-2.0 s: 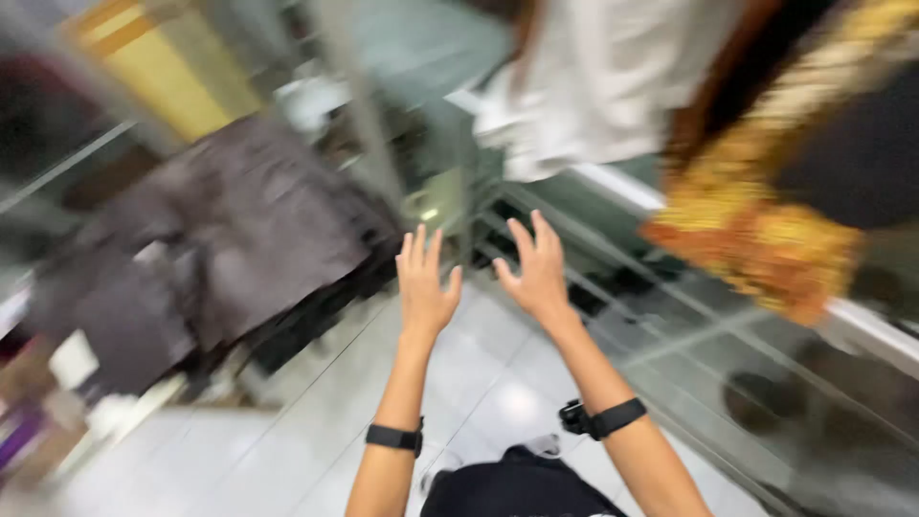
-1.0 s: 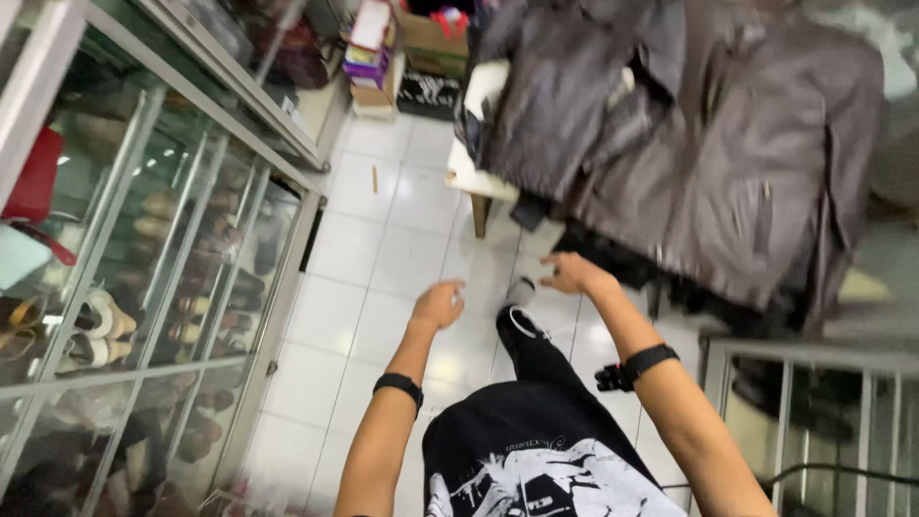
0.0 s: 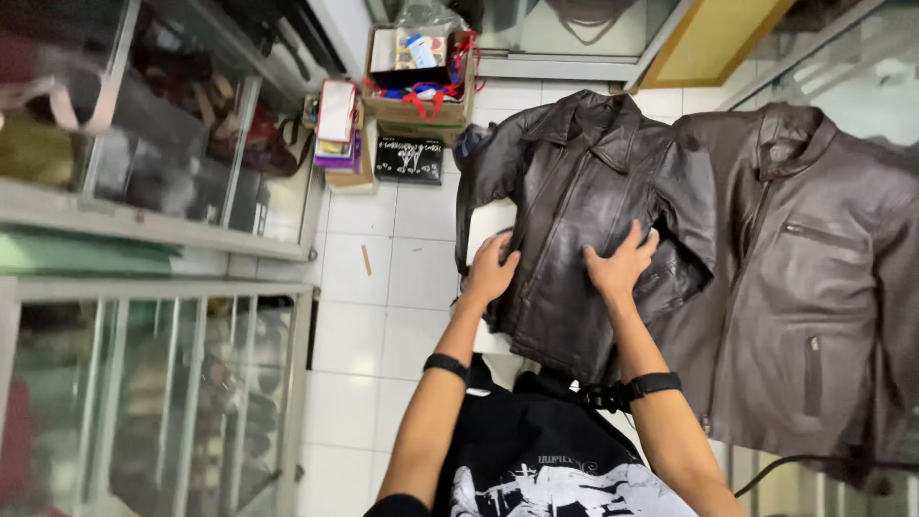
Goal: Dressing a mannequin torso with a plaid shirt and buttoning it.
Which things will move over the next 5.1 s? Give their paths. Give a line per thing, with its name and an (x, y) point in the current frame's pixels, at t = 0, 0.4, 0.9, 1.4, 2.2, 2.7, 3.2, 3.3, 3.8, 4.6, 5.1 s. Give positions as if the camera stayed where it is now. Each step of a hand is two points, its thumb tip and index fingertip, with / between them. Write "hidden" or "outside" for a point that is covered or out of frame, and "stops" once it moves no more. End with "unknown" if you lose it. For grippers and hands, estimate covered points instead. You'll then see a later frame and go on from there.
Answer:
dark leather jacket with fold-down collar: (574, 230) (578, 225) (589, 209) (769, 227) (905, 322) (811, 312) stops
green plaid shirt: (597, 160) (597, 160) (597, 160) (597, 160) (597, 160) (597, 160) (597, 160) (597, 160) (605, 186) (585, 198) (600, 209)
left hand: (517, 253)/(510, 232) (549, 216)/(521, 198) (554, 220)/(537, 186) (796, 266)/(777, 201) (853, 357)/(868, 323) (640, 284)/(637, 257) (547, 256)/(538, 226) (542, 266)/(538, 227) (543, 271)/(544, 238) (570, 184)/(590, 136) (536, 110)/(541, 94)
right hand: (586, 247)/(641, 219) (593, 226)/(638, 214) (618, 213)/(633, 188) (852, 256)/(861, 236) outside (673, 269)/(702, 234) (566, 224)/(600, 189) (569, 217)/(603, 191) (626, 241)/(639, 258) (596, 248)/(585, 200) (687, 196)/(714, 135)

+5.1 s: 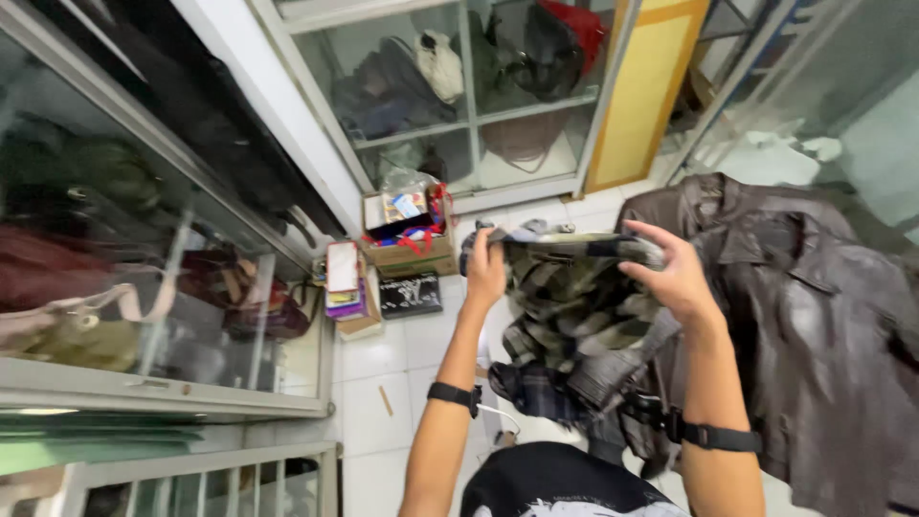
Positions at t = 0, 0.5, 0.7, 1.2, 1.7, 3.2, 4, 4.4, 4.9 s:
green plaid shirt: (574, 302) (503, 290) (471, 311) (412, 362) (413, 356) outside outside outside hidden
left hand: (496, 243)/(496, 232) (421, 263)/(413, 255) (382, 301)/(379, 296) (318, 398)/(296, 356) (306, 402)/(277, 385) outside outside unknown
right hand: (618, 273)/(618, 230) (546, 234)/(547, 218) (497, 252)/(492, 240) (450, 337)/(440, 279) (465, 302)/(458, 285) outside outside unknown

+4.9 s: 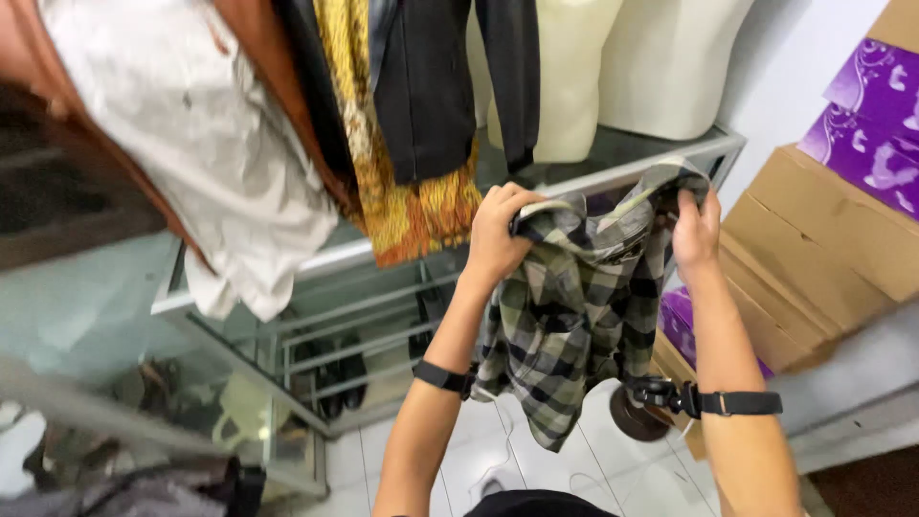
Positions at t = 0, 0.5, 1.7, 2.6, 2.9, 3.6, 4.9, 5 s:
green plaid shirt: (574, 309) (561, 178) (594, 171) (589, 179) (585, 176) (615, 192) (610, 158) (611, 155)
cream male mannequin torso: (557, 72) (557, 72) outside outside outside outside outside outside
left hand: (523, 237)/(538, 207) (532, 101)/(543, 68) (554, 103)/(502, 77) (564, 106)/(506, 80) (538, 102)/(493, 87) (579, 106)/(530, 80) (568, 106)/(537, 77) (556, 120)/(551, 89)
right hand: (681, 188)/(675, 175) (627, 92)/(632, 81) (625, 89)/(641, 83) (636, 88)/(645, 88) (613, 103)/(625, 97) (659, 118)/(660, 118) (675, 88)/(679, 81) (682, 84)/(682, 78)

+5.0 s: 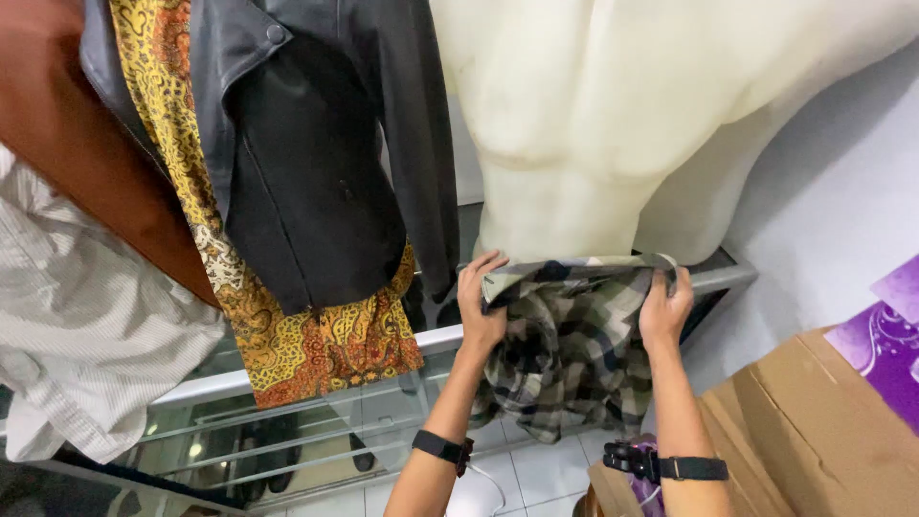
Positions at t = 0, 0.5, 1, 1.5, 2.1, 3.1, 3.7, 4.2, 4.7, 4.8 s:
green plaid shirt: (567, 345) (537, 361) (492, 350) (509, 267) (533, 203) (510, 179) (501, 172) (469, 160) outside outside
cream male mannequin torso: (582, 108) (582, 108) (582, 108) (582, 108) (582, 108) (582, 108) (582, 108) (582, 108) (604, 102) (599, 94)
left hand: (503, 291)/(499, 254) (467, 307)/(444, 254) (439, 284)/(433, 258) (514, 151)/(483, 129) (544, 32)/(528, 11) outside outside outside outside outside
right hand: (661, 266)/(663, 253) (636, 312)/(651, 284) (571, 236)/(567, 243) outside outside outside outside outside outside outside

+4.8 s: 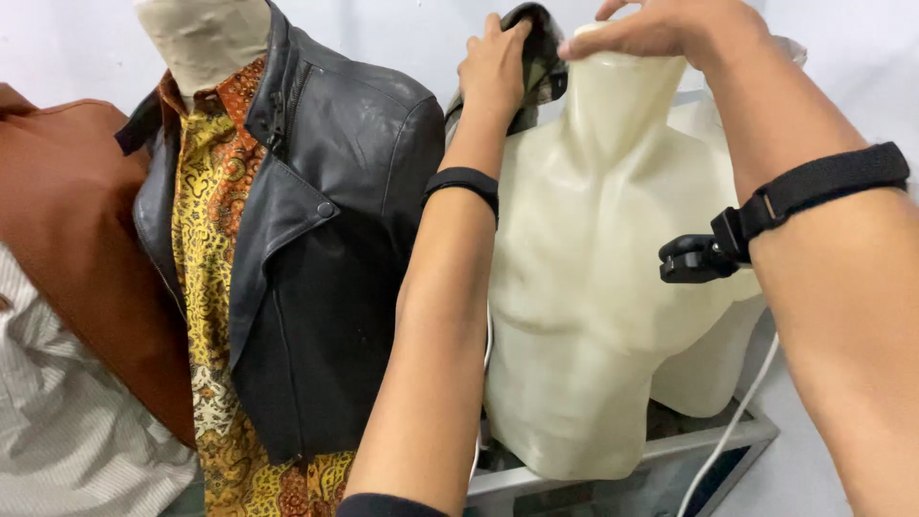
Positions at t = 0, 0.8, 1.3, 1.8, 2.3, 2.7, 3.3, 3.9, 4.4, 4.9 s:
green plaid shirt: (528, 79) (523, 110) (455, 324) (464, 294) (469, 262) (473, 213) (674, 147) (698, 173) (725, 169) (741, 167)
cream male mannequin torso: (596, 266) (594, 292) (594, 292) (594, 292) (594, 292) (616, 320) (632, 307) (613, 294) (626, 300) (630, 291)
left hand: (501, 71)/(519, 25) (531, 69)/(534, 32) (594, 175)/(556, 89) (530, 208)/(491, 118) (453, 171)/(448, 163) (602, 195)/(549, 83) (630, 146)/(571, 79) (625, 144)/(564, 79) (635, 181)/(558, 94) (644, 169)/(568, 98)
right hand: (579, 70)/(610, 26) (612, 51)/(616, 65) (662, 140)/(645, 104) (666, 171)/(652, 135) (681, 158)/(670, 143) (692, 146)/(683, 127) (697, 161)/(665, 103) (686, 162)/(698, 78) (750, 141)/(740, 149) (770, 152)/(763, 149)

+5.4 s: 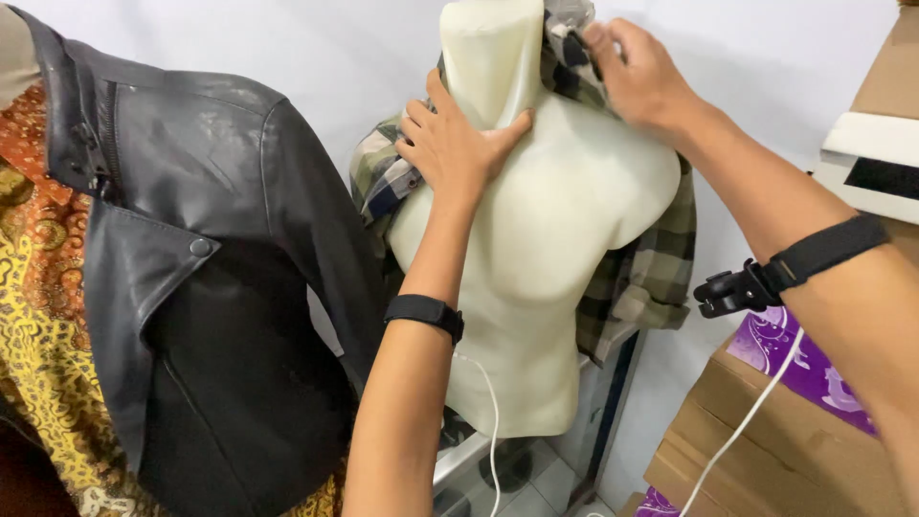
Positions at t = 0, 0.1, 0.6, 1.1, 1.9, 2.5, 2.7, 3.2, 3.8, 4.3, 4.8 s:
green plaid shirt: (646, 258) (653, 257) (647, 247) (657, 258) (616, 190) (458, 197) (470, 200) (479, 205) (481, 220) (512, 216) (519, 197)
left hand: (524, 121)/(430, 70) (526, 123)/(431, 73) (526, 119)/(431, 80) (517, 125)/(429, 93) (471, 180)/(429, 156) (484, 274)/(457, 249) (511, 284)/(469, 234) (576, 296)/(485, 224) (562, 287)/(486, 232) (515, 307)/(498, 244) (517, 336)/(511, 294)
right hand: (606, 30)/(607, 60) (568, 107)/(595, 63) (691, 127)/(687, 99) (682, 180)/(685, 162) (618, 203)/(626, 181) (687, 189)/(685, 181) (699, 160)/(691, 183) (630, 244)/(653, 202) (641, 246)/(634, 233) (538, 254)/(523, 217) (546, 275)/(565, 219)

